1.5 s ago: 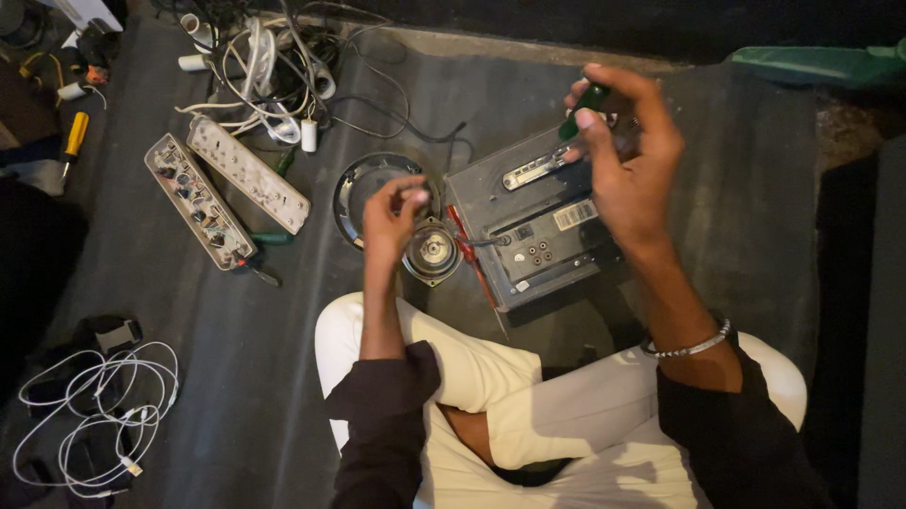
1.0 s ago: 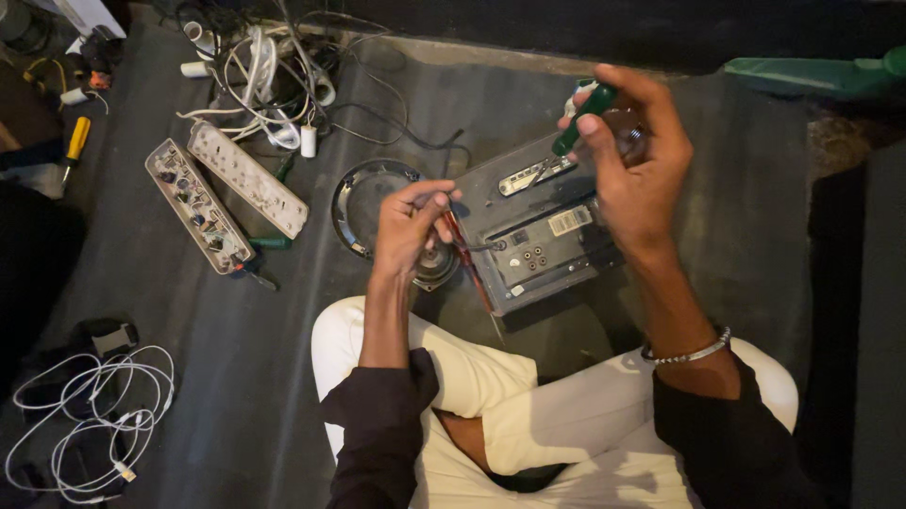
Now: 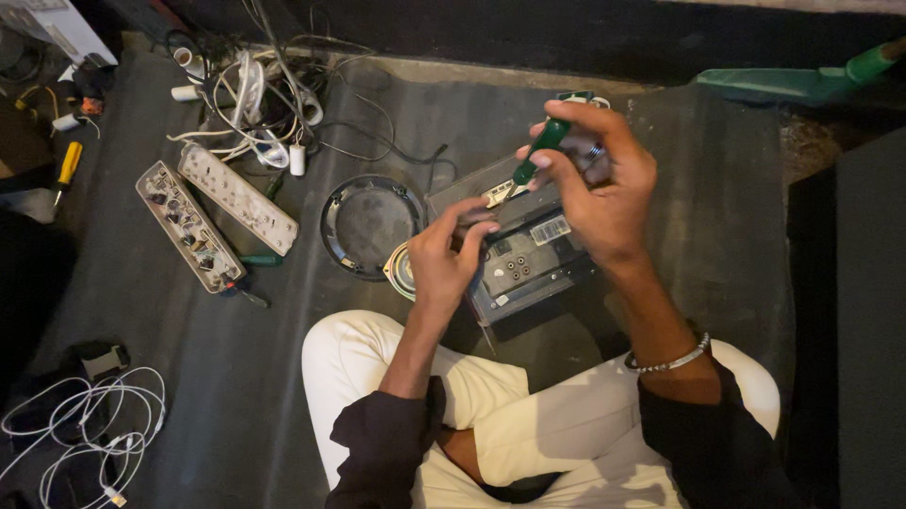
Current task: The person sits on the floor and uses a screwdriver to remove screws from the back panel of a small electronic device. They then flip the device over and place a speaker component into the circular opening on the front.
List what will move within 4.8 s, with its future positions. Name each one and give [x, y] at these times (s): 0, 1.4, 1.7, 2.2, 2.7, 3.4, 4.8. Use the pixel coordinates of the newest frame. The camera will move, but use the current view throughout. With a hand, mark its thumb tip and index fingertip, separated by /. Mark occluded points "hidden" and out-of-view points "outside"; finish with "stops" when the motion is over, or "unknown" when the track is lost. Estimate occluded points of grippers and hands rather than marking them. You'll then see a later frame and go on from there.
green-handled screwdriver: [527, 170] [521, 172] [551, 135] [559, 127] [562, 125] [564, 126] [572, 132]
left hand: [491, 221]/[482, 199] [502, 212]/[500, 208] [524, 173]/[531, 157] [530, 166]/[549, 149] [525, 171]/[547, 148] [527, 172]/[543, 155] [549, 179]/[547, 150]
right hand: [539, 151]/[553, 106] [531, 164]/[529, 120] [564, 129]/[562, 79] [567, 121]/[565, 75] [564, 116]/[570, 65] [569, 114]/[576, 65] [557, 129]/[571, 98]

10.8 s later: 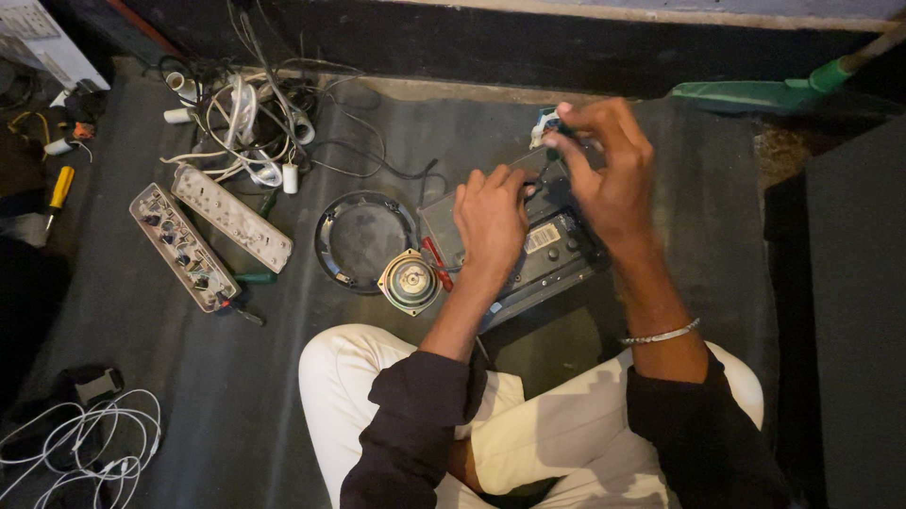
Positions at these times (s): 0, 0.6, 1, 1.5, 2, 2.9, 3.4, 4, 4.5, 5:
right hand: [551, 135]/[563, 114] [552, 139]/[567, 122] [555, 132]/[564, 105] [562, 135]/[565, 109] [550, 136]/[573, 114] [548, 145]/[543, 117] [545, 140]/[556, 113] [551, 135]/[567, 99] [560, 138]/[567, 112] [558, 139]/[572, 116]

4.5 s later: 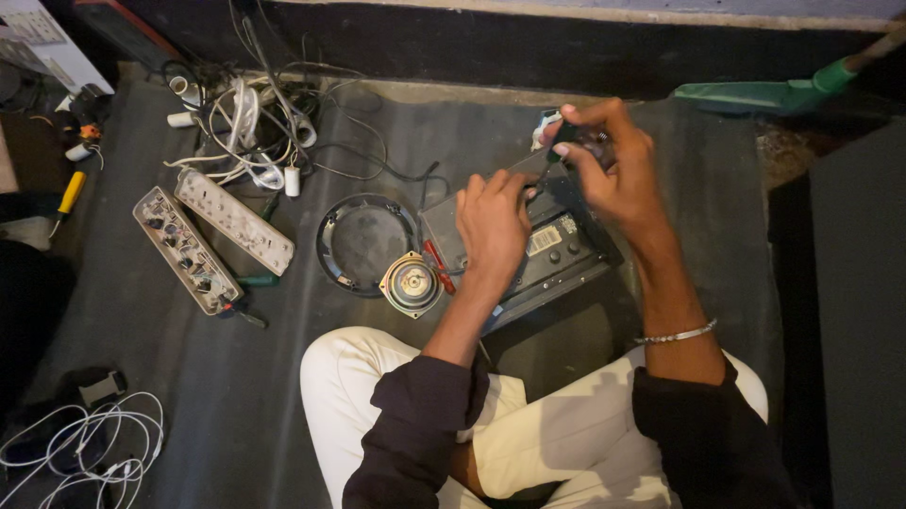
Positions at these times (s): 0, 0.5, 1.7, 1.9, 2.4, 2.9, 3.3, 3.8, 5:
green-handled screwdriver: [558, 147] [559, 148] [558, 146] [559, 146] [558, 146] [536, 155] [531, 158] [533, 155] [551, 152]
left hand: [521, 196]/[530, 179] [528, 195]/[527, 179] [528, 194]/[527, 179] [529, 199]/[528, 179] [493, 217]/[491, 183] [496, 216]/[489, 182] [487, 229]/[497, 208] [480, 248]/[498, 202] [498, 227]/[489, 202]
right hand: [561, 142]/[567, 117] [559, 143]/[573, 121] [548, 140]/[574, 123] [547, 140]/[573, 116] [553, 137]/[575, 108] [533, 149]/[548, 116] [527, 156]/[540, 124] [523, 159]/[538, 127] [546, 144]/[573, 113]

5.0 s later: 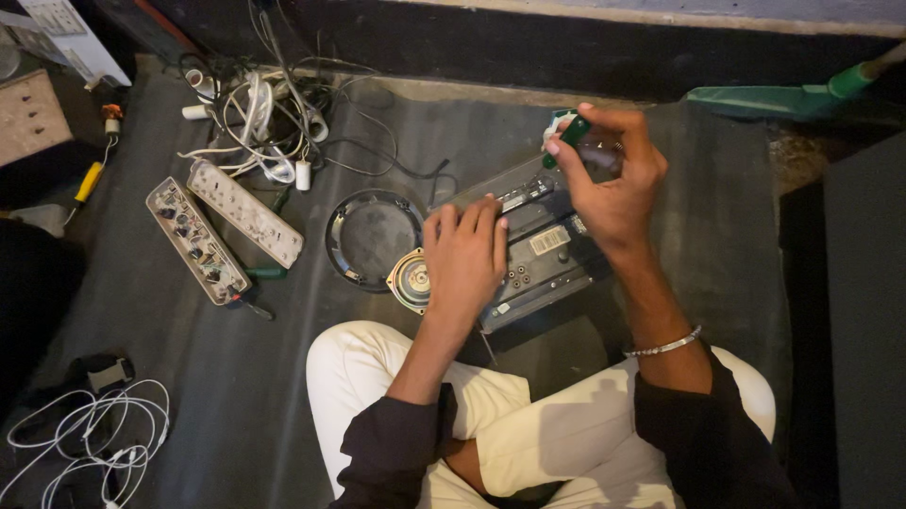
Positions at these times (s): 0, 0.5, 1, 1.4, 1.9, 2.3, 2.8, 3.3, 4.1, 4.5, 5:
green-handled screwdriver: [558, 148] [560, 150] [571, 157] [571, 196] [604, 190] [586, 200] [598, 180] [612, 181] [619, 185] [636, 201] [655, 200]
left hand: [503, 223]/[495, 197] [496, 238]/[494, 205] [461, 238]/[469, 246] [438, 232]/[451, 238] [416, 221]/[422, 211] [412, 231]/[438, 213] [431, 235]/[437, 225] [434, 229]/[459, 233] [428, 233]/[450, 228] [418, 238]/[438, 231] [416, 251]/[428, 214]
right hand: [553, 140]/[582, 109] [554, 137]/[584, 105] [556, 141]/[566, 110] [569, 164]/[593, 114] [614, 175]/[639, 161] [591, 208]/[614, 182] [608, 190]/[609, 176] [577, 192]/[598, 191] [582, 199]/[594, 202] [585, 208]/[596, 205] [595, 210]/[607, 194]

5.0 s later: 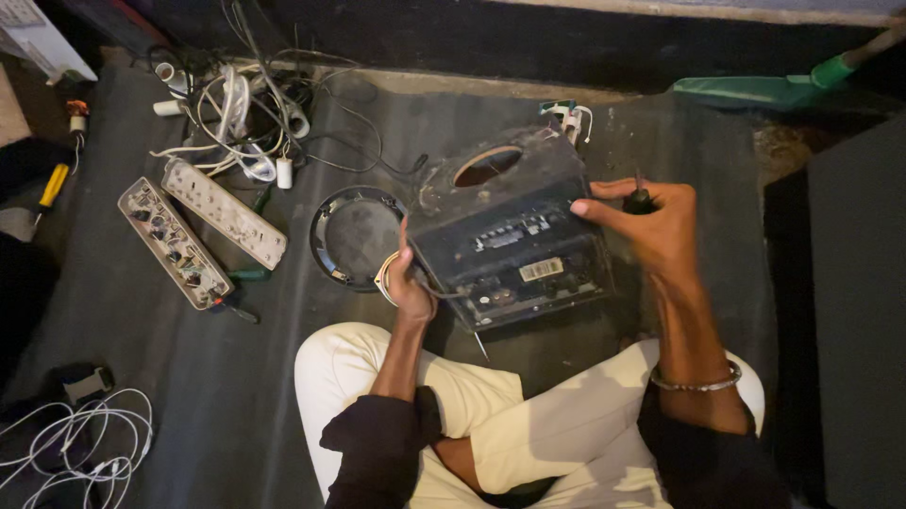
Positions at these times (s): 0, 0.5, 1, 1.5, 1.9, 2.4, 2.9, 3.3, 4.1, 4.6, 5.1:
green-handled screwdriver: [638, 197] [654, 188] [658, 191] [638, 209] [641, 192] [642, 188] [604, 205] [601, 202] [622, 203] [622, 189] [581, 187]
dark gray speaker box: [507, 230] [531, 226] [543, 234] [542, 240] [538, 230] [530, 221] [522, 226] stops
left hand: [403, 252]/[415, 213] [453, 237]/[436, 196] [468, 244]/[450, 210] [476, 258]/[454, 208] [484, 254]/[450, 207] [486, 252]/[447, 203] [437, 222]/[409, 204] [454, 230]/[417, 206] [487, 249]/[448, 205] [460, 233]/[434, 203] [402, 262]/[395, 225]
right hand: [579, 208]/[592, 191] [616, 184]/[632, 214] [616, 215]/[639, 219] [614, 237]/[638, 238] [607, 214]/[628, 218] [608, 197]/[626, 216] [602, 211]/[616, 206] [602, 205]/[619, 201] [617, 203]/[611, 188] [618, 186]/[620, 170] [591, 190]/[579, 180]

